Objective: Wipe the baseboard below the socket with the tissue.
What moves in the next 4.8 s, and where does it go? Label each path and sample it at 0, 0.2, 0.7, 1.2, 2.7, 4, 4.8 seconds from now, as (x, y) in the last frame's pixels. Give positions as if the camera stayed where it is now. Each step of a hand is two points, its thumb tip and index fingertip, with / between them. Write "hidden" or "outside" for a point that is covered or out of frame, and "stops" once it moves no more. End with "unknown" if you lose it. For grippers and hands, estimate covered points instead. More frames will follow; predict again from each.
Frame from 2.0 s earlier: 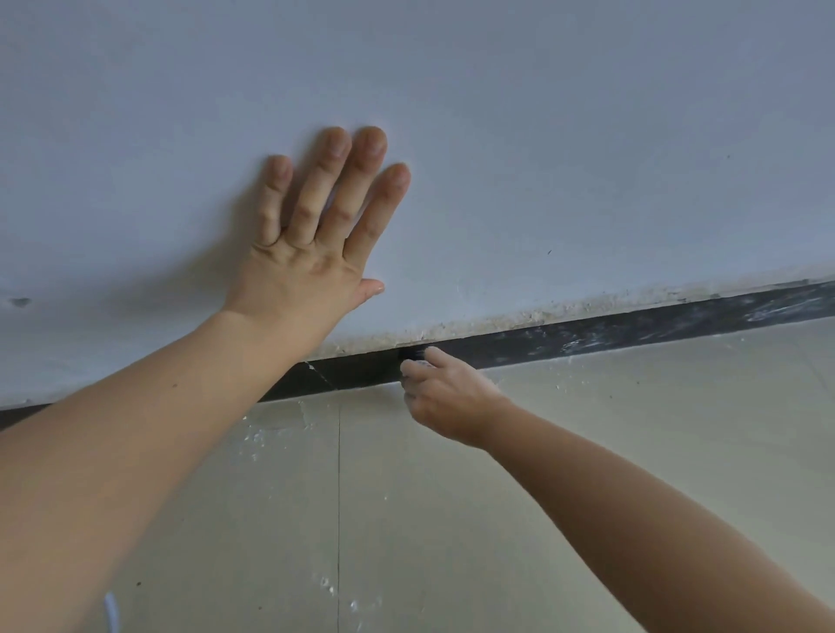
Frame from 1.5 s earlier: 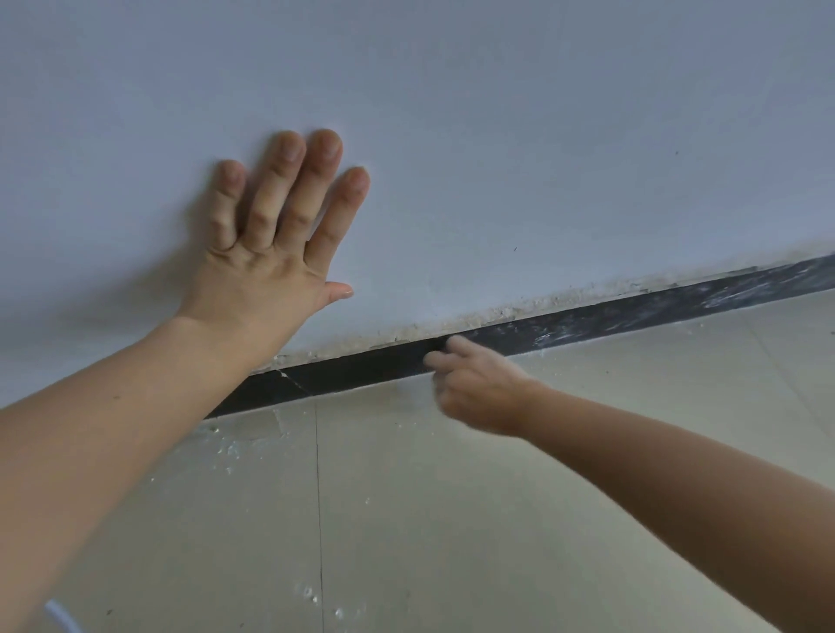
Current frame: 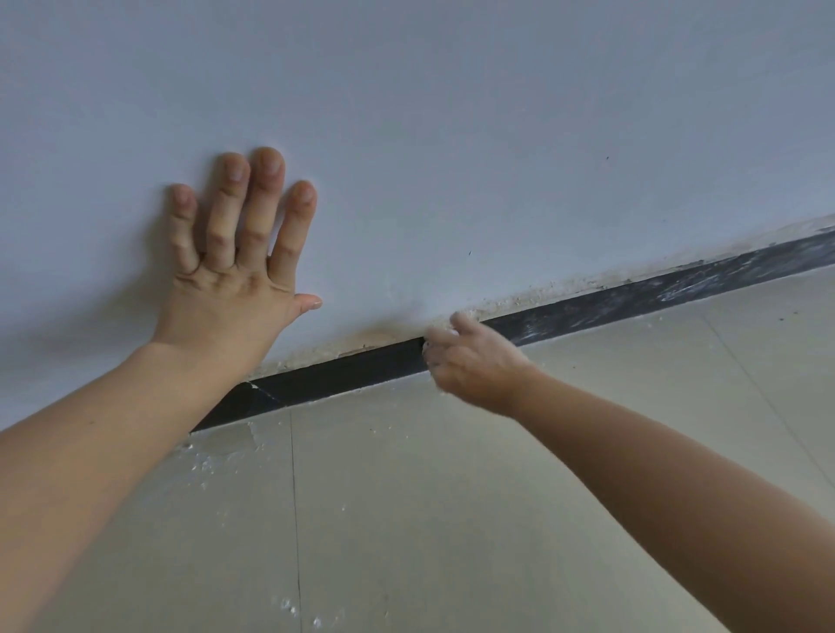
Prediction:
crumpled white tissue: (434, 350) (504, 353) (401, 402) (388, 356) (632, 372) (509, 359) (546, 336)
left hand: (315, 289)/(292, 166) (317, 292)/(292, 170) (318, 303)/(304, 182) (297, 272)/(312, 198) (586, 162)/outside (583, 155)/(619, 14) (573, 154)/(624, 28)
right hand: (463, 368)/(466, 379) (535, 359)/(528, 365) (415, 391)/(407, 399) (413, 401)/(413, 408) (647, 336)/(615, 363) (564, 351)/(571, 365) (599, 346)/(597, 356)

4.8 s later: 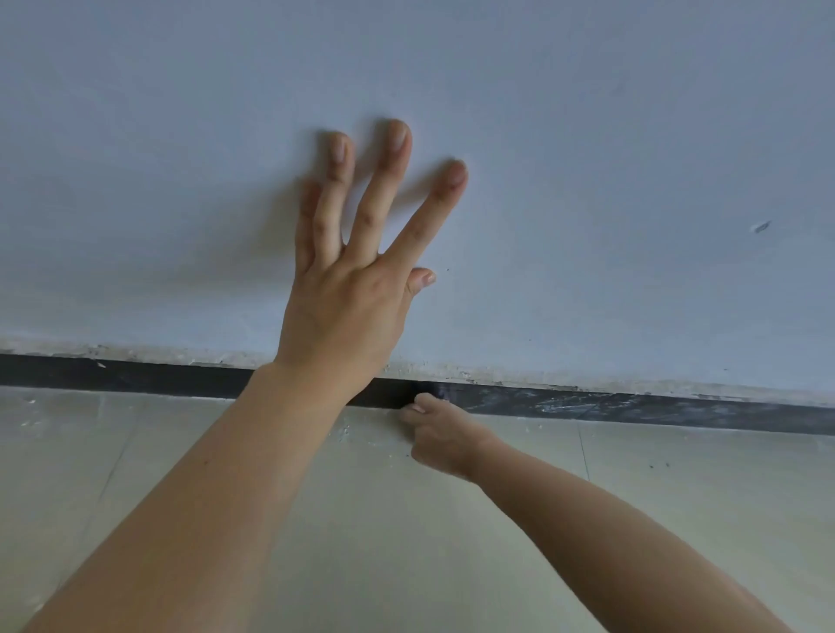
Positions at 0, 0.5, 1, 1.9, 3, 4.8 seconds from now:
crumpled white tissue: (416, 409) (434, 428) (439, 399) hidden (553, 480) (487, 402)
left hand: (420, 254)/(446, 162) (424, 258)/(438, 163) (423, 259)/(430, 155) (425, 262)/(430, 153) (430, 269)/(441, 150) (595, 302)/(698, 191)
right hand: (460, 436)/(457, 445) (498, 443)/(496, 446) (454, 440)/(463, 446) (446, 430)/(448, 443) (592, 477)/(564, 474) (505, 404)/(492, 394)

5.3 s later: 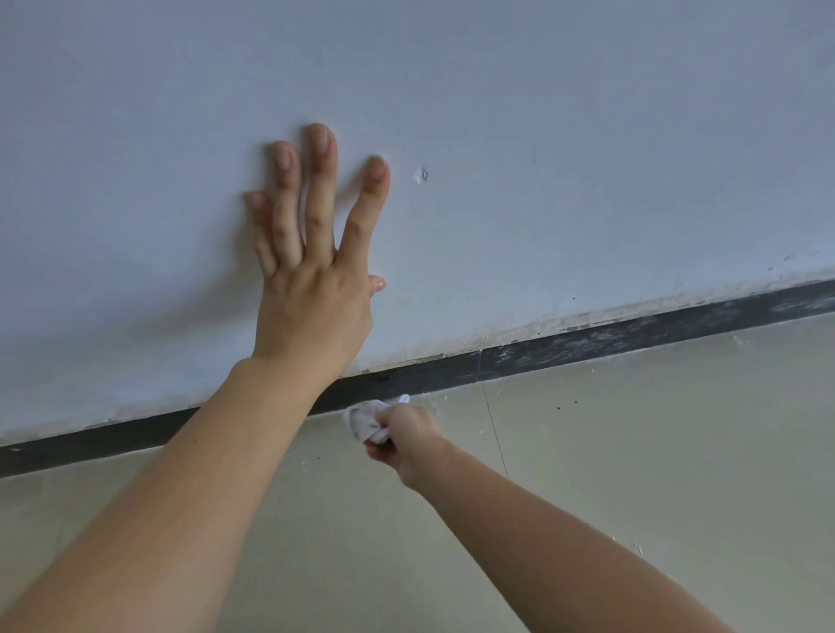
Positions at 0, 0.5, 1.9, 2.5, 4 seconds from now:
crumpled white tissue: (372, 419) (432, 392) (398, 432) (428, 389) (399, 381)
right hand: (378, 424)/(375, 418) (429, 398)/(421, 398) (406, 434)/(399, 431) (435, 396)/(429, 388) (432, 420)/(427, 424)

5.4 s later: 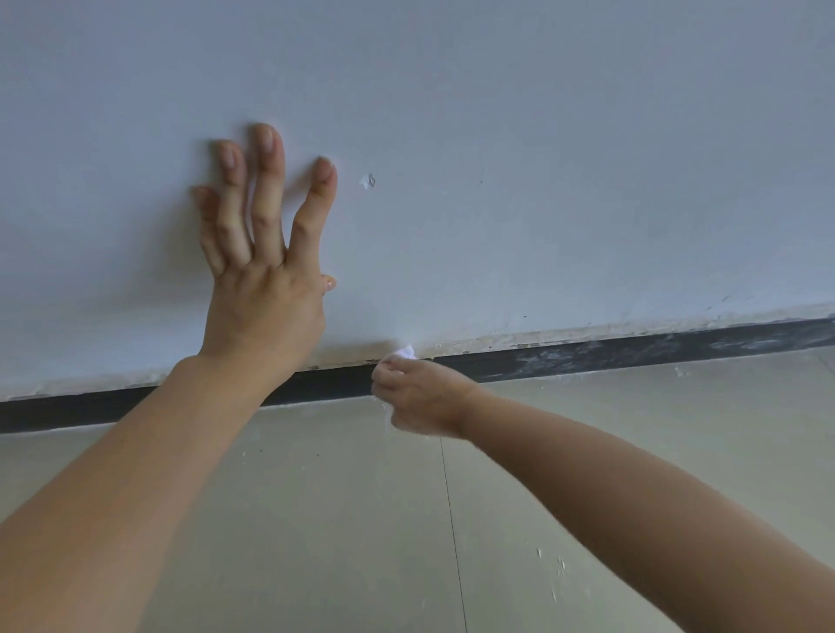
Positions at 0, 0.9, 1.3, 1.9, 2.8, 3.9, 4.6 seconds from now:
crumpled white tissue: (403, 355) (409, 361) (439, 390) (561, 365) (503, 367) (564, 405) (609, 383)
left hand: (321, 275)/(307, 157) (320, 272)/(315, 158) (403, 283)/(402, 171) (412, 285)/(391, 169) (408, 284)/(390, 171) (541, 242)/(653, 151) (714, 211)/outside
right hand: (441, 390)/(440, 402) (450, 398)/(445, 411) (467, 430)/(466, 443) (557, 402)/(555, 406) (537, 411)/(541, 419) (566, 399)/(555, 389) (632, 410)/(621, 413)

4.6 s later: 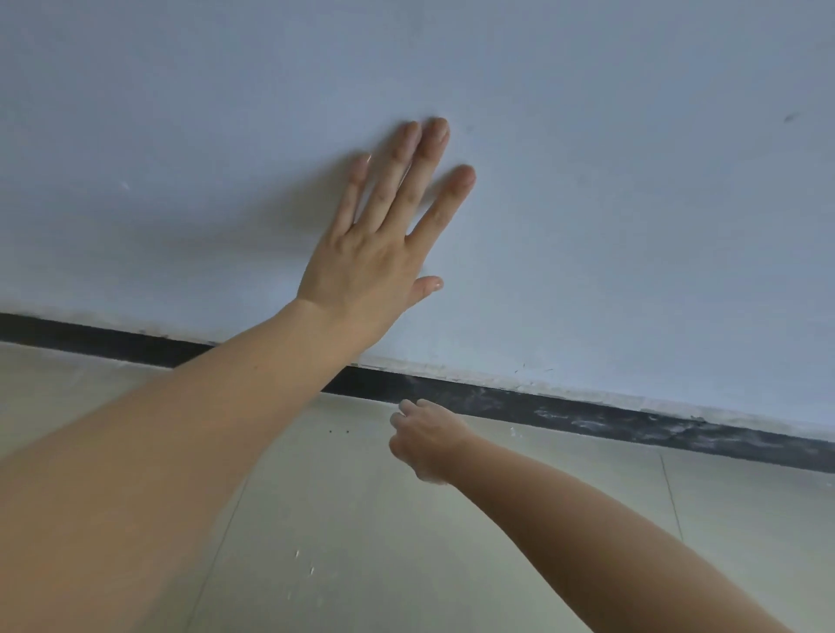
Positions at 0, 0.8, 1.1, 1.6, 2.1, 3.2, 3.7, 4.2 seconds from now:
crumpled white tissue: (401, 415) (394, 391) (390, 391) (398, 383) (424, 392) (549, 415) (490, 407) (433, 399)
left hand: (437, 272)/(462, 158) (463, 276)/(448, 164) (433, 282)/(438, 181) (392, 288)/(407, 201) (367, 299)/(406, 200) (386, 301)/(408, 200) (377, 303)/(405, 200) (379, 305)/(410, 202)
right hand: (407, 444)/(404, 446) (415, 436)/(409, 436) (442, 408)/(429, 422) (403, 415)/(389, 427) (428, 434)/(425, 445) (557, 449)/(546, 463) (441, 420)/(426, 429) (455, 427)/(454, 443)

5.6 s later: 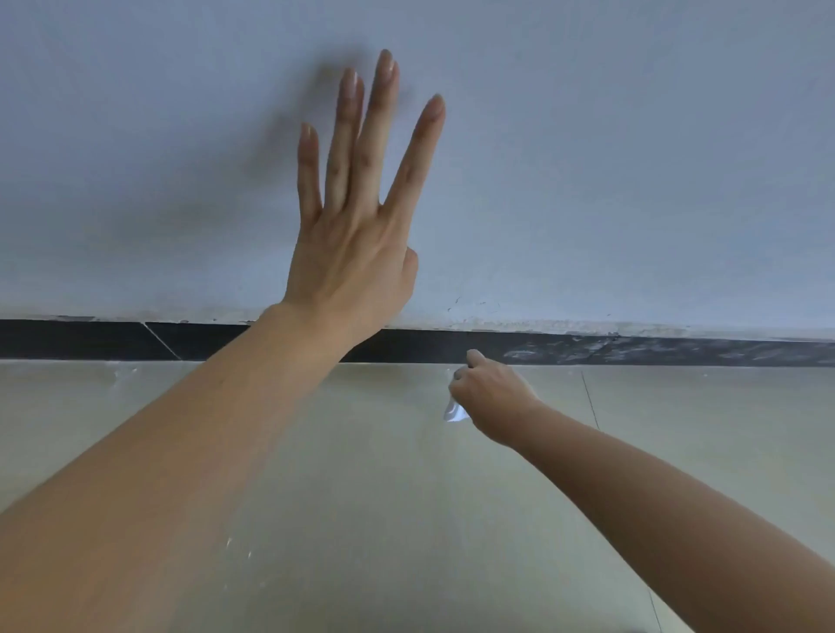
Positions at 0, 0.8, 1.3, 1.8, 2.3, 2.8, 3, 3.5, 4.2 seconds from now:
crumpled white tissue: (455, 406) (567, 355) (563, 347) (500, 359) (519, 347) (613, 351) (487, 371) (597, 366) (509, 359)
left hand: (363, 236)/(418, 91) (537, 250)/(530, 126) (556, 249)/(502, 144) (562, 251)/(516, 141) (562, 250)/(506, 142) (561, 250)/(522, 145) (561, 251)/(525, 144) (559, 248)/(506, 146) (560, 251)/(519, 146)
right hand: (479, 389)/(462, 395) (612, 390)/(605, 400) (579, 389)/(573, 391) (541, 383)/(544, 387) (526, 386)/(527, 394) (613, 389)/(615, 393) (524, 384)/(526, 391) (623, 391)/(599, 385) (535, 385)/(528, 383)

